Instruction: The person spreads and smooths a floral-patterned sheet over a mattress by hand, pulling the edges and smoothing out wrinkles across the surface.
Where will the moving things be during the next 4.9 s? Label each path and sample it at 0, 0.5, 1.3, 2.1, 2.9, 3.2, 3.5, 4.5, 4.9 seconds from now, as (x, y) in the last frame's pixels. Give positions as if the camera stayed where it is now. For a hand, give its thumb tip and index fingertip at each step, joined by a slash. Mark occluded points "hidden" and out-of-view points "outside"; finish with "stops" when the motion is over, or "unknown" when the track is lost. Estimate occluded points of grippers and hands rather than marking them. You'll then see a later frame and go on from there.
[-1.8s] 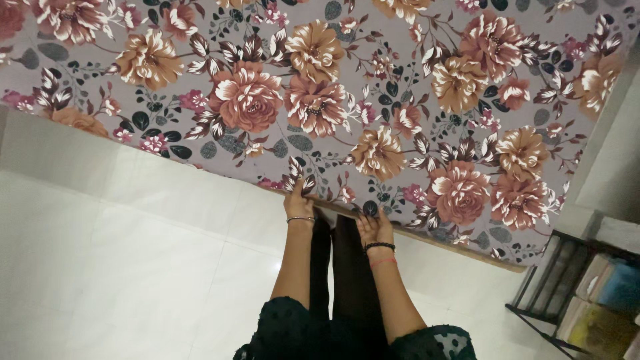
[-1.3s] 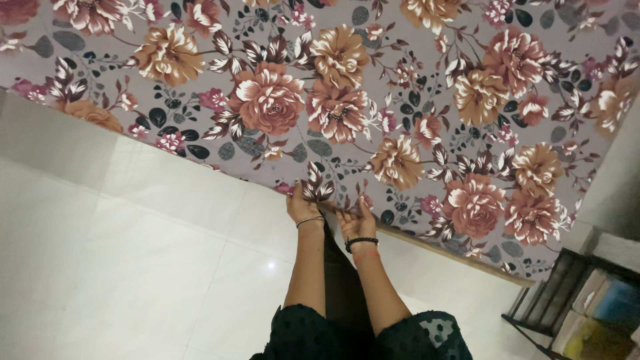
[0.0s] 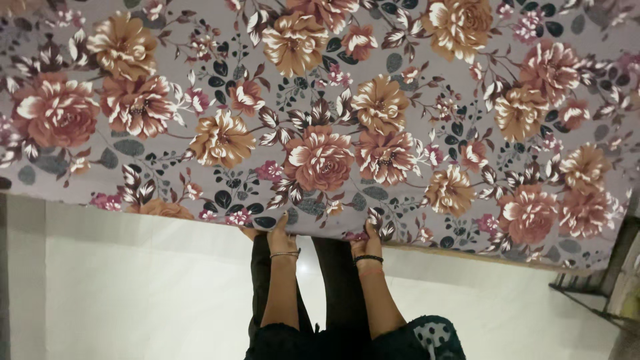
floral bed sheet: (335, 125) (331, 127) (328, 129) (339, 130) (302, 93) (307, 83) (329, 84) (378, 78) (381, 84)
left hand: (285, 214)/(283, 210) (229, 201)/(232, 198) (216, 200)/(221, 195) (238, 206)/(241, 203) (289, 211)/(292, 208) (324, 227)/(328, 231) (370, 243)/(385, 217) (398, 256)/(417, 240) (395, 266)/(406, 248)
right hand: (369, 221)/(368, 215) (331, 210)/(329, 201) (279, 204)/(279, 201) (351, 219)/(349, 211) (397, 224)/(398, 220) (389, 226)/(389, 226) (445, 231)/(443, 228) (502, 239)/(494, 237) (510, 239)/(510, 241)

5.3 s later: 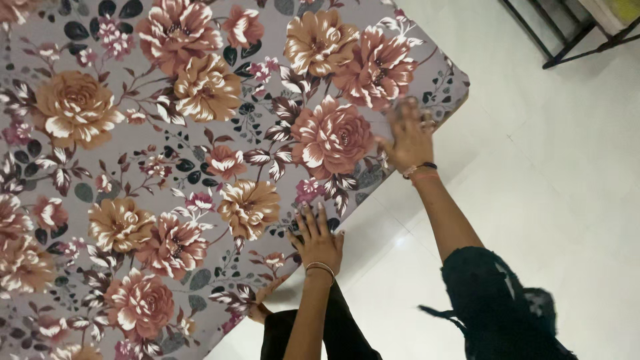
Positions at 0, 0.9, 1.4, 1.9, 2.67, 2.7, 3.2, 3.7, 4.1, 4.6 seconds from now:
floral bed sheet: (180, 155) (195, 189) (208, 233) (125, 307) outside outside outside (66, 90) stops
floral pillow: (55, 337) (55, 337) (55, 337) (55, 337) (55, 337) (55, 337) (55, 337) (31, 342) (15, 351) outside
left hand: (339, 231)/(313, 205) (276, 284)/(245, 278) (254, 355)/(221, 343) outside outside outside outside outside outside outside
right hand: (368, 154)/(373, 121) (280, 243)/(273, 218) (272, 326)/(256, 304) outside outside outside outside outside outside outside

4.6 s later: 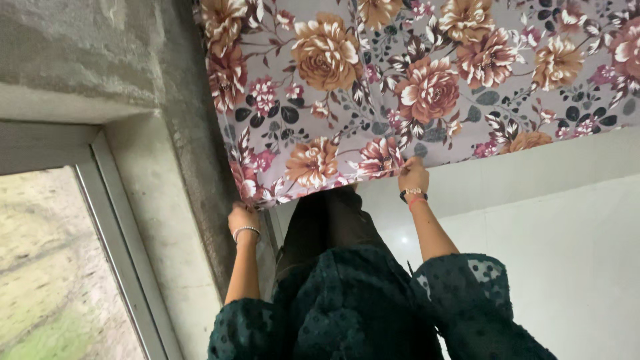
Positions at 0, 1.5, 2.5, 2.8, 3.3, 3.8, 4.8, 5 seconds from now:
floral pillow: (300, 70) outside outside outside outside (289, 61) stops
left hand: (250, 206)/(244, 209) (249, 39)/(245, 9) outside outside outside outside (287, 77)/(289, 113) (302, 83)/(301, 121)
right hand: (406, 164)/(409, 161) (290, 12)/outside outside outside outside outside (379, 34)/(374, 111) (407, 48)/(393, 124)

